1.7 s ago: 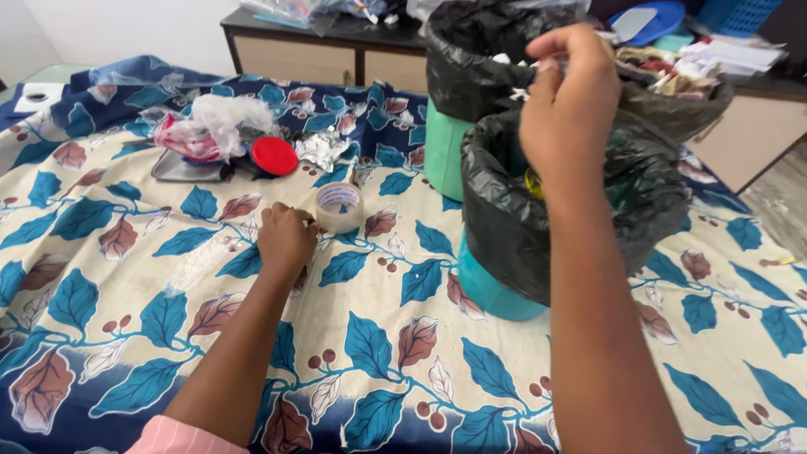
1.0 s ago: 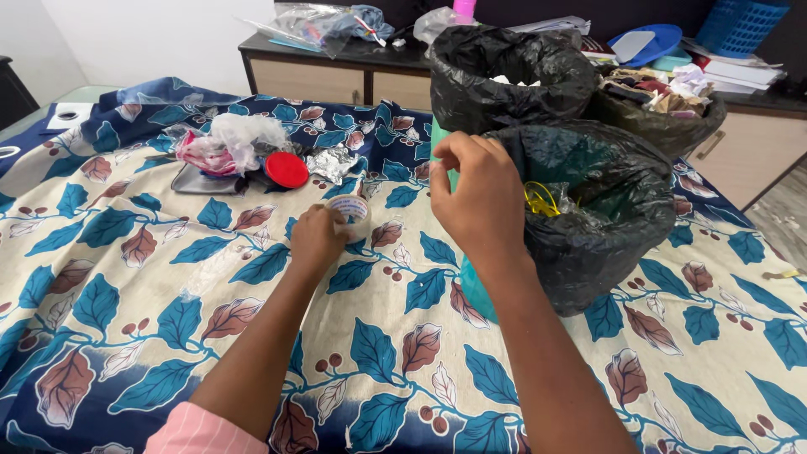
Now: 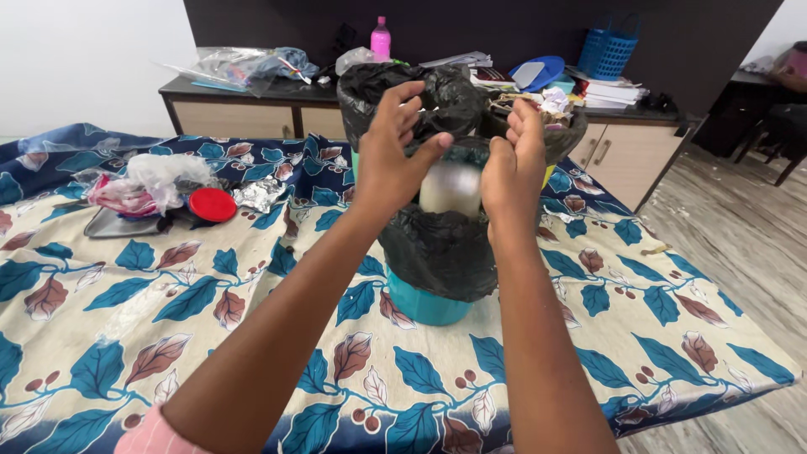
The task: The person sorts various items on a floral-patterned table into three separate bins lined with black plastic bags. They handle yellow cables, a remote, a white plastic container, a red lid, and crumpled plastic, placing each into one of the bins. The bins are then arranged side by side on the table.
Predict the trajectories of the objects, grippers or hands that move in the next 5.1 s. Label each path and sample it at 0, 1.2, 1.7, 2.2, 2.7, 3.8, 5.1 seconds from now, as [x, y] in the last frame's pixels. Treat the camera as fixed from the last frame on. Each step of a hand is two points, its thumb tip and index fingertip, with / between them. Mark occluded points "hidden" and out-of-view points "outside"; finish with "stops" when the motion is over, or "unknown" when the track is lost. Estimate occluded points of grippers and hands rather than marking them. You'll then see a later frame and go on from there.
crumpled silver foil: [260, 193] [260, 193] [271, 194] [294, 200] [440, 138] [482, 216] [482, 216]
white and pink plastic bag: [151, 184] [151, 184] [151, 184] [151, 184] [151, 184] [151, 184] [224, 208]
round red lid: [212, 204] [212, 204] [212, 204] [212, 204] [212, 204] [212, 204] [272, 258]
left hand: [451, 138]/[416, 84] [255, 216]/[256, 196] [265, 209]/[259, 208] [288, 204]/[285, 196] [431, 154]/[430, 146] [213, 224]/[204, 212] [239, 240]/[220, 244]
right hand: [500, 137]/[516, 100] [283, 252]/[281, 250] [285, 248]/[288, 238] [297, 215]/[296, 198] [433, 155]/[447, 133] [253, 248]/[249, 243] [273, 235]/[279, 235]

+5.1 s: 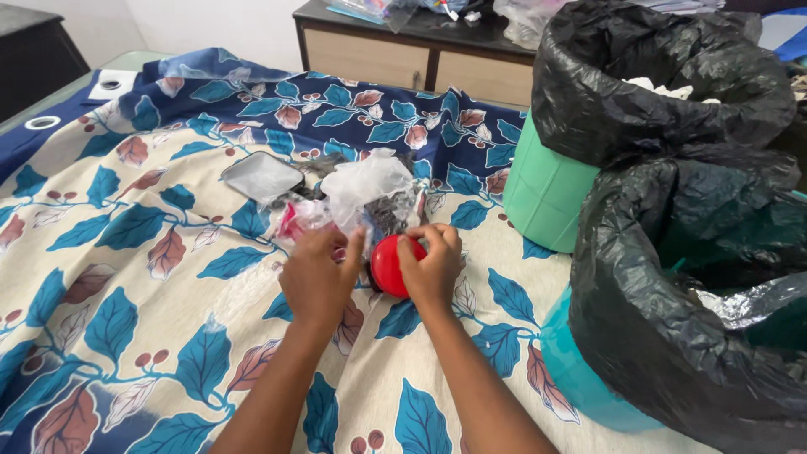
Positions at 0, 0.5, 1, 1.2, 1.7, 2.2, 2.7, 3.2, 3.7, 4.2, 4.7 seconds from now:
white and pink plastic bag: [353, 195] [352, 198] [356, 226] [363, 231] [357, 234] [354, 240] [372, 212] [772, 72] [767, 314] [775, 313] [775, 313]
round red lid: [395, 265] [394, 274] [394, 274] [394, 274] [394, 274] [394, 274] [394, 274] [394, 274] [394, 274] [394, 274] [378, 272]
left hand: [365, 242]/[341, 241] [357, 248]/[354, 228] [372, 252]/[343, 212] [363, 252]/[344, 202] [338, 241]/[319, 206] [321, 240]/[294, 209] [355, 212]/[354, 181] [692, 82]/[626, 27] [657, 251]/[664, 211] [542, 229]/[531, 227] [307, 259]/[308, 239]
right hand: [404, 241]/[409, 239] [393, 231]/[429, 193] [399, 227]/[397, 225] [403, 227]/[403, 208] [403, 226]/[394, 220] [407, 222]/[397, 219] [409, 207]/[410, 175] [789, 75]/[715, 97] [766, 249]/[732, 224] [685, 238]/[737, 237] [372, 260]/[379, 258]

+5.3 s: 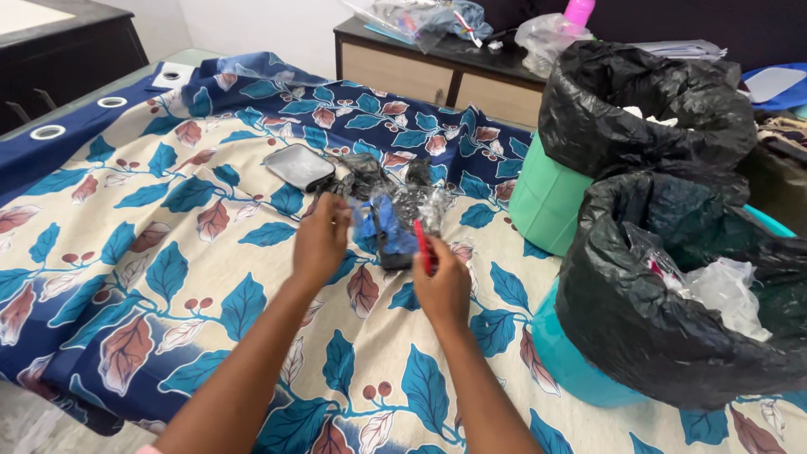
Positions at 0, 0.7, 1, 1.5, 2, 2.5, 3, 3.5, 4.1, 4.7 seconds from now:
round red lid: [424, 247] [442, 242] [448, 254] [470, 257] [487, 204] [701, 184] [666, 283] stops
clear crinkled plastic wrap: [420, 207] [433, 204] [430, 209] [427, 206] [508, 173] [745, 153] [668, 217] [677, 242] [687, 269] [687, 269]
blue and black plastic scraps: [382, 228] [382, 228] [382, 228] [382, 228] [382, 228] [382, 228] [382, 228] [382, 228] [382, 228] [401, 229]
left hand: [347, 214]/[341, 209] [421, 228]/[414, 206] [412, 228]/[396, 202] [422, 230]/[403, 208] [488, 215]/[470, 165] [739, 192]/[700, 136] [642, 209]/[639, 167] [629, 212]/[615, 189] [430, 223]/[427, 216] [410, 240]/[401, 235]
right hand: [419, 257]/[432, 238] [465, 239]/[476, 226] [453, 255]/[478, 234] [473, 257]/[495, 242] [522, 212]/[535, 189] [784, 190]/outside [707, 245]/[712, 205] [655, 294]/[629, 281] [454, 232]/[441, 232] [423, 263]/[441, 236]

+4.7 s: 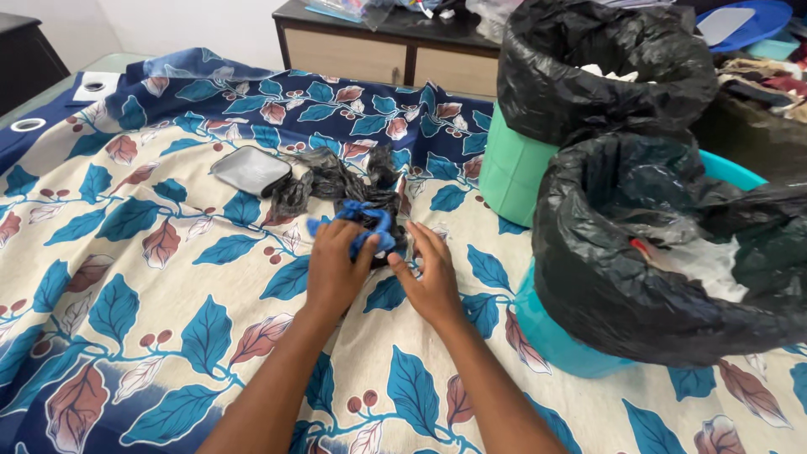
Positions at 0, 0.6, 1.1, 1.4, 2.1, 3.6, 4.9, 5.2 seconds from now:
blue and black plastic scraps: [364, 226] [355, 239] [362, 236] [377, 249] [408, 266] [604, 221] [674, 217] [674, 217]
crumpled black plastic bag: [333, 177] [333, 177] [333, 177] [333, 177] [333, 177] [333, 177] [344, 175] [356, 182]
left hand: [375, 237]/[365, 232] [362, 228]/[349, 228] [363, 248]/[365, 207] [395, 268]/[375, 203] [376, 242]/[376, 247] [607, 207]/[588, 154] [314, 208]/[300, 179] [333, 198]/[327, 204]
right hand: [393, 259]/[410, 227] [392, 273]/[399, 265] [410, 254]/[403, 247] [390, 258]/[409, 227] [450, 237]/[462, 250] [633, 244]/[618, 245] [385, 268]/[386, 260] [396, 255]/[396, 253]

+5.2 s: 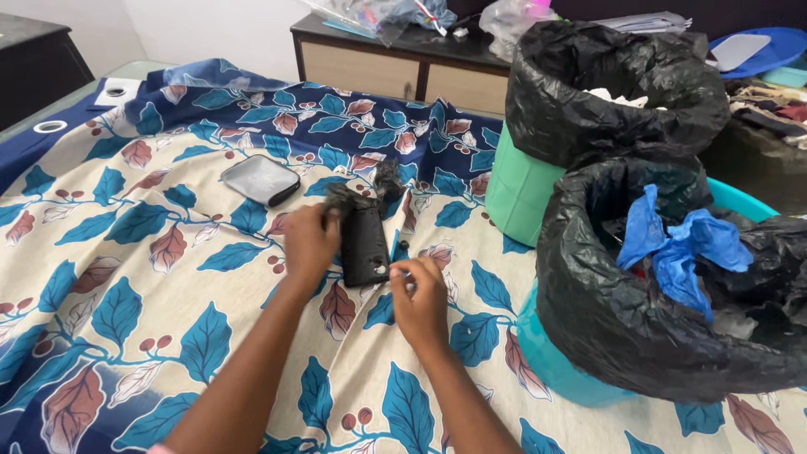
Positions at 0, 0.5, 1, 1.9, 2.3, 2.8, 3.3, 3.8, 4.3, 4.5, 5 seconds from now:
crumpled black plastic bag: [359, 195] [408, 227] [439, 282] [743, 178] [697, 235] [693, 245] [689, 256] stops
black phone case: [364, 246] [364, 246] [364, 246] [364, 246] [364, 246] [364, 246] [364, 246] [359, 234] [348, 243] [349, 247] [362, 206]
left hand: [336, 210]/[329, 216] [412, 296]/[425, 269] [402, 278]/[398, 268] [670, 166]/[681, 141] [618, 221]/[622, 182] [597, 220]/[575, 178] [466, 222]/[460, 209] [387, 277]/[352, 239] [356, 286]/[331, 242] [356, 289]/[329, 244] [373, 263]/[342, 219]
right hand: [395, 271]/[395, 268] [433, 256]/[432, 247] [489, 244]/[474, 259] [689, 181]/[701, 165] [731, 264]/[721, 231] [630, 317]/[603, 306] [530, 201]/[530, 180] [406, 293]/[409, 289] [407, 267]/[410, 247] [407, 268]/[409, 256] [409, 224]/[410, 214]

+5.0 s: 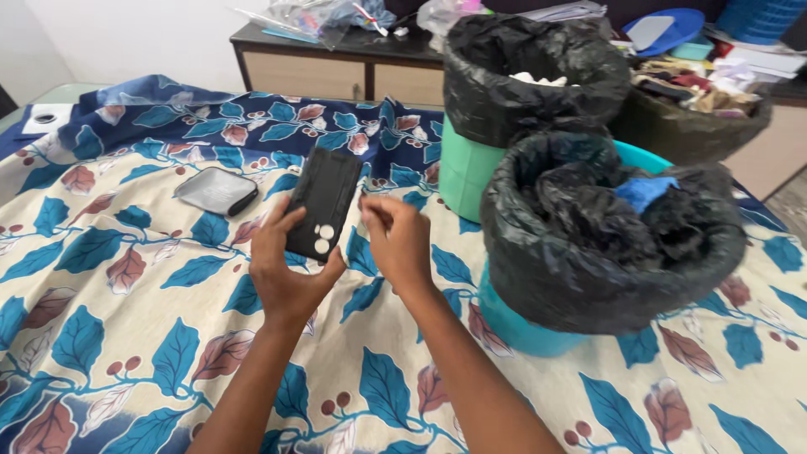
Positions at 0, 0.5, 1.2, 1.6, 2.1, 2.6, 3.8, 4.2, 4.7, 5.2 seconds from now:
black phone case: [323, 203] [508, 121] hidden hidden hidden hidden hidden hidden hidden hidden
gray case with black edge: [216, 192] [216, 192] [216, 192] [216, 192] [216, 192] [228, 185] hidden [585, 226] stops
left hand: [336, 251]/[301, 211] [539, 202]/[497, 106] [547, 206]/[530, 169] [344, 202]/[339, 191] [253, 221]/[223, 197] [236, 200]/[226, 201] [459, 183]/[458, 161] [324, 252]/[324, 242] [326, 277]/[319, 272] [307, 288]/[314, 281]
right hand: [366, 211]/[366, 202] [614, 94]/[620, 80] [592, 176]/[593, 172] [359, 224]/[359, 220] [346, 271]/[348, 268] [349, 270]/[349, 268] [680, 199]/[664, 151] [403, 260]/[391, 259] [412, 271]/[406, 269] [415, 271]/[409, 269]

